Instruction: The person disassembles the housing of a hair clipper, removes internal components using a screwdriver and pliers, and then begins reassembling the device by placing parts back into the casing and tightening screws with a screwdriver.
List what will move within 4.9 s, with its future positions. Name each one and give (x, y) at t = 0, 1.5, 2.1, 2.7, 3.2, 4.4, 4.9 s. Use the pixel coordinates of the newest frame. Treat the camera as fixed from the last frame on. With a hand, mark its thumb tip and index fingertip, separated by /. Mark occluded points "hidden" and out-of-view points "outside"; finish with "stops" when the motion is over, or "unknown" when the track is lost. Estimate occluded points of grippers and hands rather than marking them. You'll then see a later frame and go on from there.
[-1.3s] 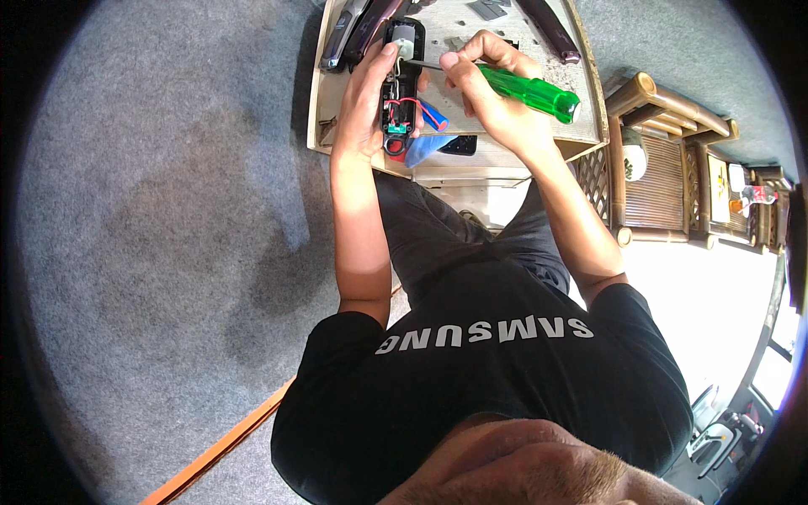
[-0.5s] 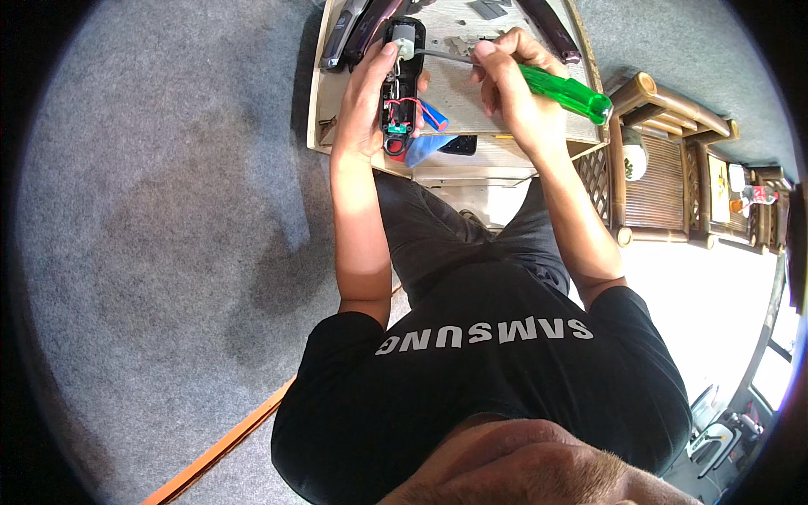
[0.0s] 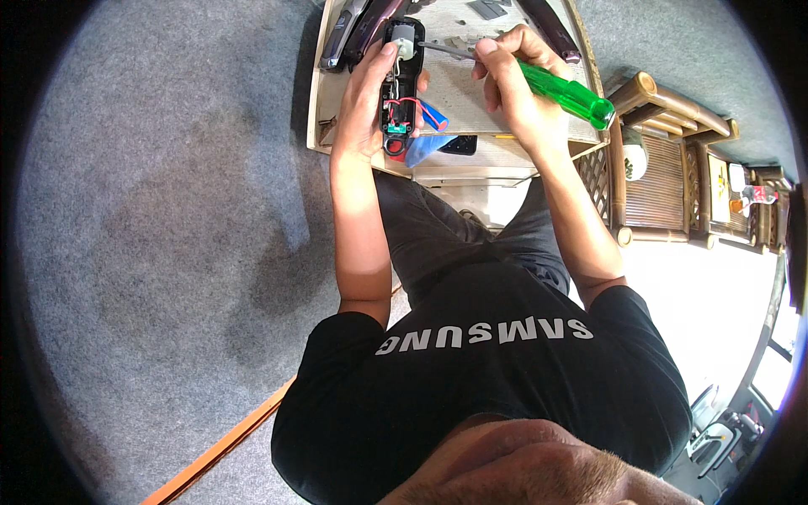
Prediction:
green-handled screwdriver: (535, 78) (532, 100) (470, 90) (451, 91) (479, 91) (503, 96) (477, 74)
left hand: (388, 46)/(409, 56) (380, 43)/(405, 49) (383, 45)/(409, 60) (384, 48)/(408, 54) (380, 45)/(407, 59) (387, 48)/(411, 60) (392, 56)/(413, 34)
right hand: (478, 47)/(484, 66) (496, 60)/(491, 81) (425, 75)/(441, 73) (421, 76)/(436, 65) (432, 80)/(441, 73) (439, 86)/(442, 77) (429, 61)/(450, 44)

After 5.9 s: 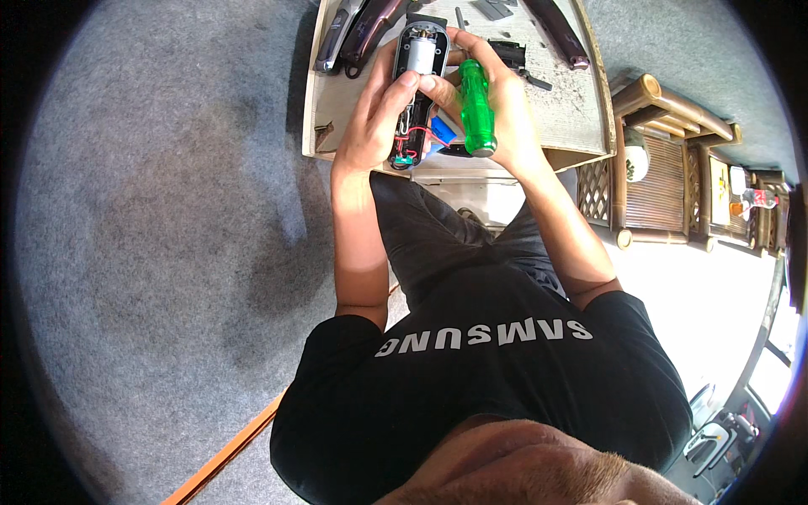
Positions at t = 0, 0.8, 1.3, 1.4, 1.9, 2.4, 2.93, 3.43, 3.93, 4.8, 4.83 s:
black hair clipper body: (415, 92) (395, 92) (396, 91) (397, 91) (400, 91) (404, 93) (405, 94) (405, 94) (395, 90) stops
green-handled screwdriver: (473, 88) (488, 85) (487, 86) (486, 85) (485, 86) (486, 86) (483, 87) (482, 88) (531, 98) (464, 145) (460, 146)
blue battery: (443, 130) (432, 128) (432, 128) (431, 129) (431, 132) (432, 135) (434, 135) (435, 135) (433, 129) (427, 113) (427, 113)
left hand: (409, 75)/(418, 43) (373, 55)/(419, 88) (384, 57)/(409, 49) (384, 56)/(413, 51) (397, 64)/(413, 47) (407, 71)/(410, 42) (413, 76)/(410, 40) (415, 76)/(411, 38) (395, 61)/(407, 48) (392, 56)/(406, 52) (390, 55)/(404, 52)
right hand: (417, 89)/(445, 38) (444, 65)/(447, 40) (439, 66)/(446, 43) (439, 66)/(445, 44) (440, 67)/(445, 47) (439, 69)/(444, 49) (439, 70)/(444, 50) (439, 72)/(443, 52) (504, 58)/(491, 24) (452, 153)/(454, 110) (449, 155)/(449, 113)

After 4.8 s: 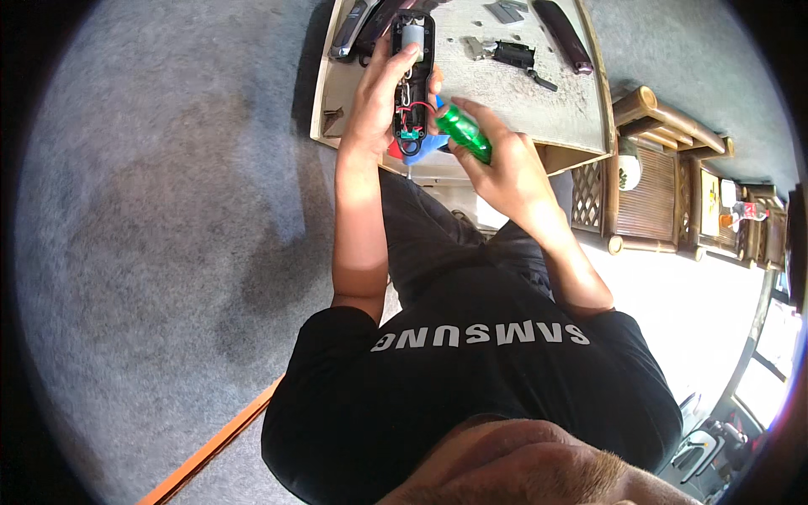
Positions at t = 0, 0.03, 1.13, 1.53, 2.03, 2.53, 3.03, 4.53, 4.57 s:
green-handled screwdriver: (472, 139) (468, 140) (466, 149) (462, 143) (460, 144) (453, 138) (464, 116) (459, 137) (458, 137)
blue battery: (438, 106) (438, 106) (434, 100) (434, 99) (437, 97) (439, 93) (440, 84) (428, 83) (428, 83)
left hand: (411, 47)/(423, 46) (409, 47)/(421, 46) (406, 48)/(415, 35) (399, 44)/(414, 39) (398, 43)/(415, 35) (404, 41)/(417, 32) (409, 45)/(412, 34) (399, 42)/(417, 40) (399, 42)/(417, 40)
right hand: (460, 146)/(464, 106) (456, 148)/(459, 108) (418, 159)/(453, 126) (425, 151)/(458, 128) (438, 152)/(452, 124) (449, 150)/(454, 121) (446, 120)/(455, 79) (445, 142)/(431, 88) (445, 142)/(432, 88)

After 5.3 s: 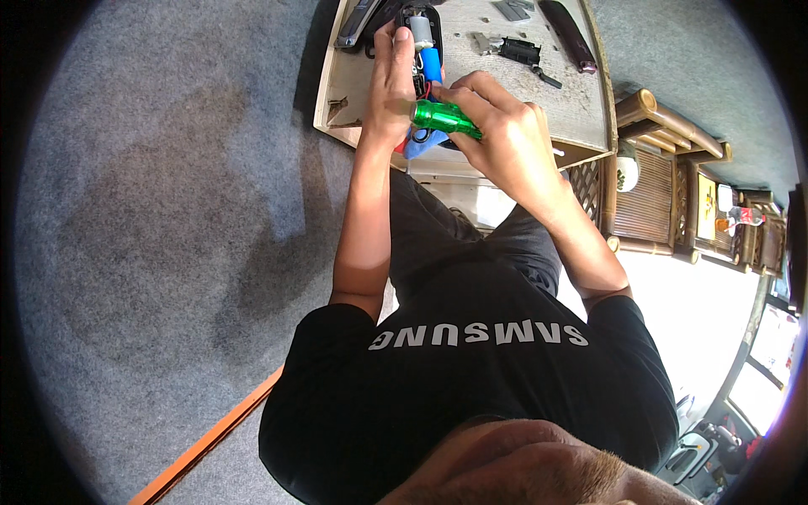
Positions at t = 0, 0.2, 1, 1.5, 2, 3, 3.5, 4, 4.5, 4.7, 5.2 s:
black hair clipper body: (423, 76) (426, 73) (427, 77) (417, 79) (424, 77) (414, 74) (423, 68) (422, 71) (427, 69) (432, 68) (438, 66)
green-handled screwdriver: (457, 121) (459, 114) (476, 73) (490, 71) (471, 84) (471, 79) (476, 73) (470, 62) (479, 60) (486, 59) (488, 59)
blue battery: (432, 71) (432, 73) (431, 96) (420, 81) (429, 82) (420, 84) (428, 83) (425, 90) (430, 89) (433, 87) (438, 85)
left hand: (401, 33)/(421, 30) (404, 34)/(419, 28) (402, 42)/(428, 32) (394, 35)/(426, 54) (420, 44)/(408, 24) (401, 39)/(411, 32) (400, 42)/(424, 22) (396, 61)/(429, 30) (395, 66)/(432, 31) (401, 67)/(438, 33) (413, 67)/(443, 30)
right hand: (449, 128)/(442, 96) (453, 122)/(445, 99) (431, 75)/(443, 69) (455, 66)/(456, 62) (431, 90)/(434, 79) (433, 81)/(448, 93) (447, 65)/(452, 68) (433, 49)/(437, 61) (440, 51)/(443, 60) (447, 49)/(448, 61) (452, 49)/(450, 64)

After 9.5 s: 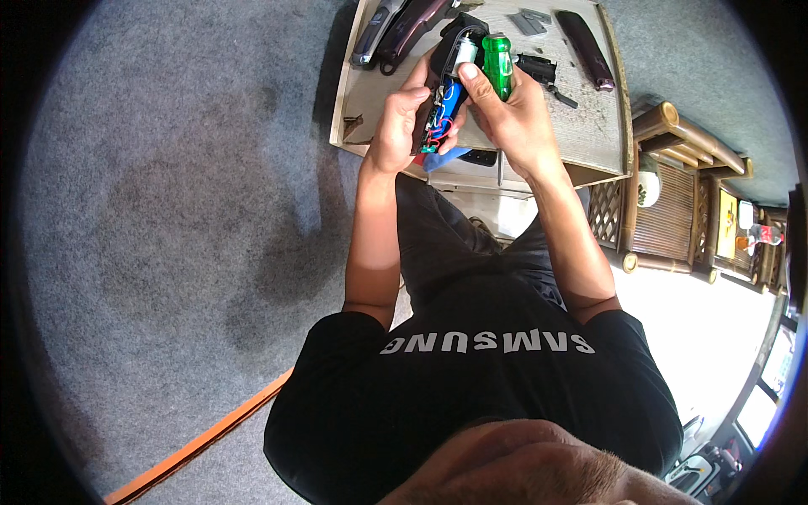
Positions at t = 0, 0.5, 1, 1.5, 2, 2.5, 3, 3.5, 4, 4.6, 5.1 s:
left hand: (421, 86)/(456, 51) (429, 81)/(459, 49) (425, 80)/(458, 49) (429, 81)/(458, 46) (461, 98)/(442, 32) (482, 113)/(446, 30) unknown
right hand: (461, 72)/(461, 85) (465, 69)/(465, 80) (461, 72)/(460, 84) (463, 71)/(462, 83) (477, 66)/(474, 85) (487, 79)/(475, 72) (464, 76)/(473, 83) (459, 78)/(471, 80) stops

